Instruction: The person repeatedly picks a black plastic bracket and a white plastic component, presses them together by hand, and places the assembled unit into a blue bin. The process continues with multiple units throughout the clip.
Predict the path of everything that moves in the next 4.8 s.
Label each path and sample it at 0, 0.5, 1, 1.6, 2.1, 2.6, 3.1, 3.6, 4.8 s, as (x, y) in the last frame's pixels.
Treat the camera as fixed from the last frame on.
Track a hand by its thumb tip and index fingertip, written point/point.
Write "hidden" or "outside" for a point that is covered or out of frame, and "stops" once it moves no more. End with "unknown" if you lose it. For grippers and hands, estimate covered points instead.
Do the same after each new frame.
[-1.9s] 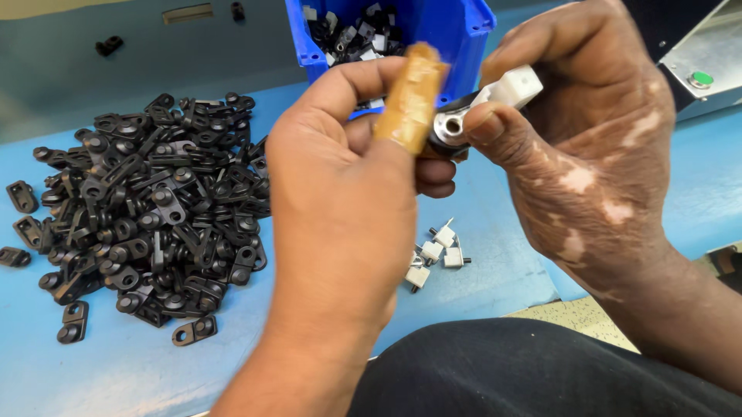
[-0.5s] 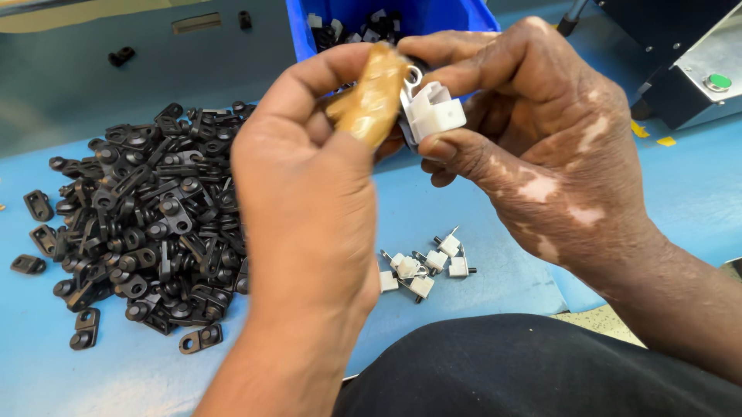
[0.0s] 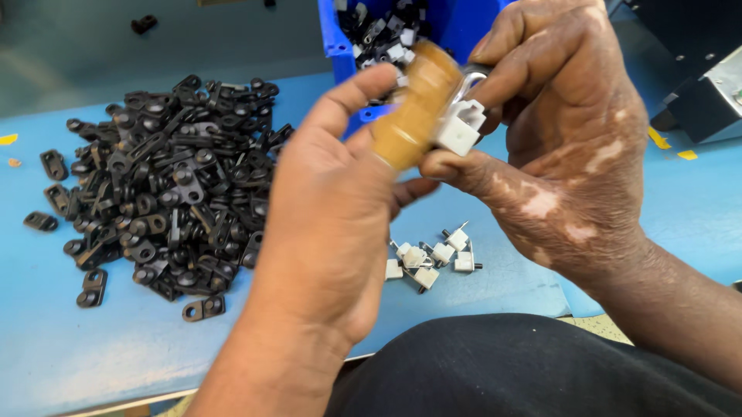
black plastic bracket: (464, 88) (407, 189) hidden hidden hidden hidden hidden hidden hidden
white plastic component with metal tab: (460, 125) (425, 183) hidden hidden hidden hidden hidden hidden hidden
black plastic bracket: hidden hidden hidden (351, 203) (395, 190) (303, 230) (308, 241) (445, 184) (683, 173)
white plastic component with metal tab: hidden hidden hidden (429, 199) (473, 195) (351, 316) (354, 298) (475, 158) (725, 171)
left hand: (418, 117)/(396, 81) (401, 170)/(374, 139) (323, 160)/(294, 110) (371, 215)/(357, 192) (378, 186)/(395, 163) (295, 210)/(298, 188) (288, 238)/(298, 221) (424, 168)/(443, 164) (642, 165)/(652, 148)
right hand: (420, 182)/(482, 96) (394, 241)/(382, 161) (361, 259)/(355, 216) (425, 208)/(424, 200) (474, 194)/(466, 185) (419, 266)/(415, 240) (370, 320)/(344, 302) (477, 169)/(471, 145) (706, 192)/outside

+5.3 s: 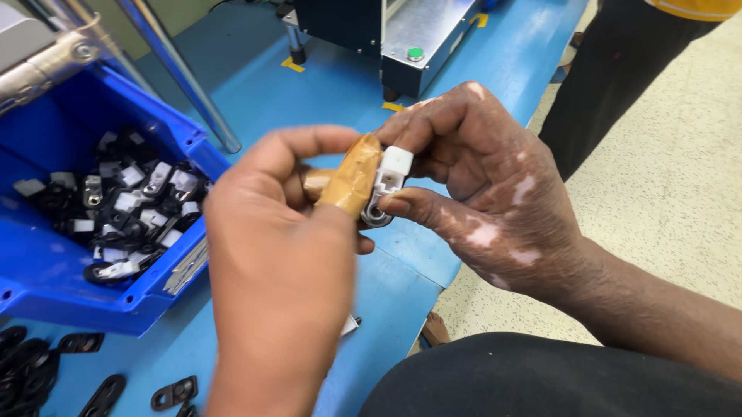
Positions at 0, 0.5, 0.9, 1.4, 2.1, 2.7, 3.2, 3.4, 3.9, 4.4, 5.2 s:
black plastic bracket: (371, 208) (302, 183) (206, 223) (160, 283) (45, 360) (104, 276) (169, 260) (142, 270) outside hidden hidden
white plastic component with metal tab: (392, 174) (310, 172) (191, 220) (162, 258) (68, 357) (131, 319) (201, 292) (169, 294) (3, 230) hidden hidden
black plastic bracket: hidden hidden hidden hidden hidden hidden hidden hidden hidden (157, 390) (195, 346)
white plastic component with metal tab: hidden hidden hidden (279, 339) (279, 339) (279, 339) (279, 339) (279, 339) (279, 339) (253, 302) (173, 302)
left hand: (368, 161)/(364, 132) (230, 183)/(276, 155) (140, 269)/(121, 226) (75, 336)/(20, 290) outside outside (109, 314)/(83, 293) (80, 340)/(57, 304) (97, 407)/(92, 385) (162, 413)/(131, 386) (151, 374)/(164, 330)
right hand: (386, 208)/(407, 146) (327, 207)/(344, 127) (208, 266)/(213, 176) (115, 363)/(87, 286) outside (141, 387)/(157, 284) (205, 362)/(199, 267) (164, 390)/(150, 285) (198, 312)/(194, 291) (240, 276)/(236, 290) (191, 318)/(177, 278)

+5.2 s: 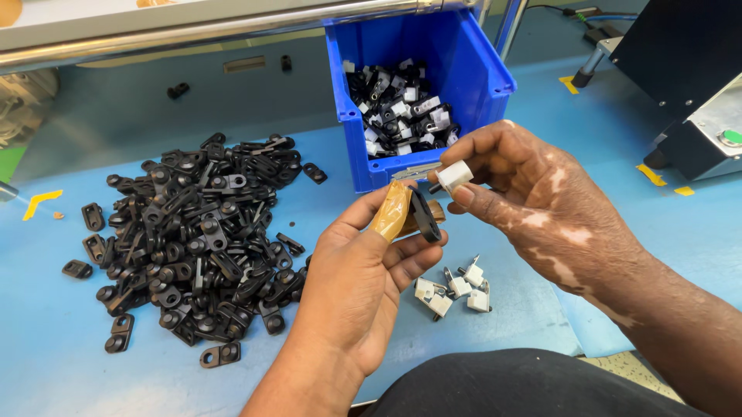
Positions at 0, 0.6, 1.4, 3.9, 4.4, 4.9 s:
white plastic component with metal tab: (453, 176) (455, 168) (450, 180) (477, 152) (487, 142) (498, 147)
left hand: (397, 209)/(414, 192) (401, 199)/(421, 179) (389, 219)/(410, 189) outside outside outside
right hand: (451, 194)/(449, 166) (454, 186)/(450, 165) (447, 197)/(443, 174) (473, 165)/(476, 155) (482, 158)/(480, 142) (497, 160)/(495, 148)

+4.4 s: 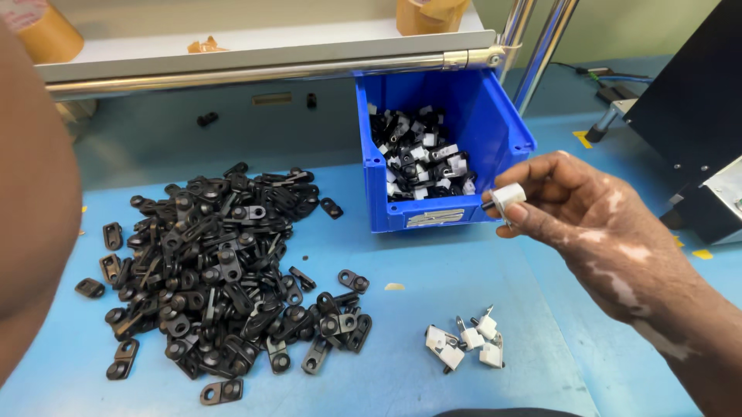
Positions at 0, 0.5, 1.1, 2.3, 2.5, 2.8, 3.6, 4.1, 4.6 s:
black plastic bracket: hidden hidden (412, 270) (473, 214) (475, 238) (484, 219) (479, 226) (459, 186) (483, 254)
white plastic component with metal tab: (508, 198) (519, 204) (487, 227) (491, 189) (500, 199) (515, 198) (533, 212) (508, 201) (499, 263)
left hand: outside outside/(326, 17) (409, 251)/(417, 233) (452, 233)/(449, 181) (451, 217)/(453, 192) (463, 201)/(462, 175) (464, 192)/(452, 173) (418, 202)/(408, 173) (482, 218)/(470, 186)
right hand: (503, 214)/(500, 196) (518, 217)/(515, 204) (485, 243)/(485, 223) (499, 221)/(494, 178) (494, 230)/(514, 179) (511, 230)/(540, 187) (479, 216)/(498, 196) (481, 227)/(495, 192) (460, 302)/(519, 231)

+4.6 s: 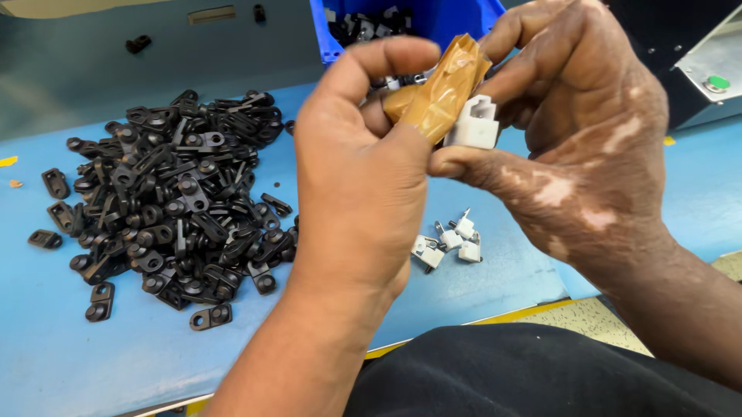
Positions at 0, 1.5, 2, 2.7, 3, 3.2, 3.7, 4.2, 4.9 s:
black plastic bracket: hidden (355, 186) (411, 143) (487, 135) (482, 114) (494, 149) (490, 121) (468, 102) (449, 79)
white plastic component with metal tab: hidden (440, 174) (441, 130) (479, 93) (504, 92) (538, 92) (531, 82) (533, 76) (472, 79)
white plastic component with metal tab: hidden (460, 204) (451, 201) (432, 196) stops
left hand: (455, 73)/(440, 42) (342, 175)/(352, 164) (388, 140)/(415, 148) (463, 123)/(459, 85) (457, 127)/(446, 74) (493, 96)/(478, 70) (472, 106)/(444, 92) (445, 78)/(438, 71) (418, 78)/(398, 40)
right hand: (435, 168)/(496, 80) (443, 175)/(436, 170) (446, 139)/(443, 104) (488, 107)/(477, 83) (505, 120)/(524, 62) (509, 123)/(553, 57) (514, 113)/(558, 69) (485, 105)/(492, 81) (448, 100)/(455, 34)

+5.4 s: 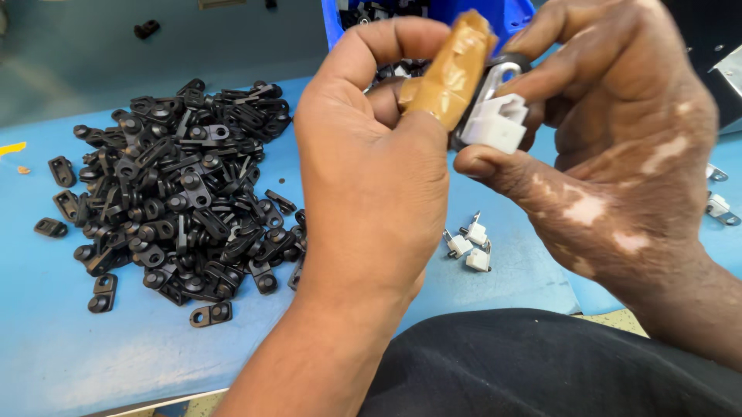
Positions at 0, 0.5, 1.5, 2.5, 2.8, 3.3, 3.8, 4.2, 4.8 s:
black plastic bracket: hidden hidden (339, 208) (461, 137) (458, 125) (481, 82) (485, 99) (501, 87) (479, 83)
white plastic component with metal tab: (440, 208) (440, 208) (442, 169) (491, 100) (488, 109) (507, 47) (536, 65) (588, 60) (562, 65)
left hand: (464, 57)/(447, 44) (453, 119)/(439, 85) (326, 213)/(333, 193) (421, 111)/(461, 130) (427, 116)/(454, 125) (449, 105)/(446, 38) (465, 80)/(457, 54) (469, 53)/(473, 47) (442, 62)/(431, 59)
right hand: (460, 175)/(525, 74) (461, 177)/(515, 111) (442, 183)/(446, 166) (483, 124)/(494, 80) (499, 126)/(493, 90) (509, 92)/(516, 26) (519, 116)/(566, 45) (521, 100)/(589, 39) (501, 84)/(522, 61)

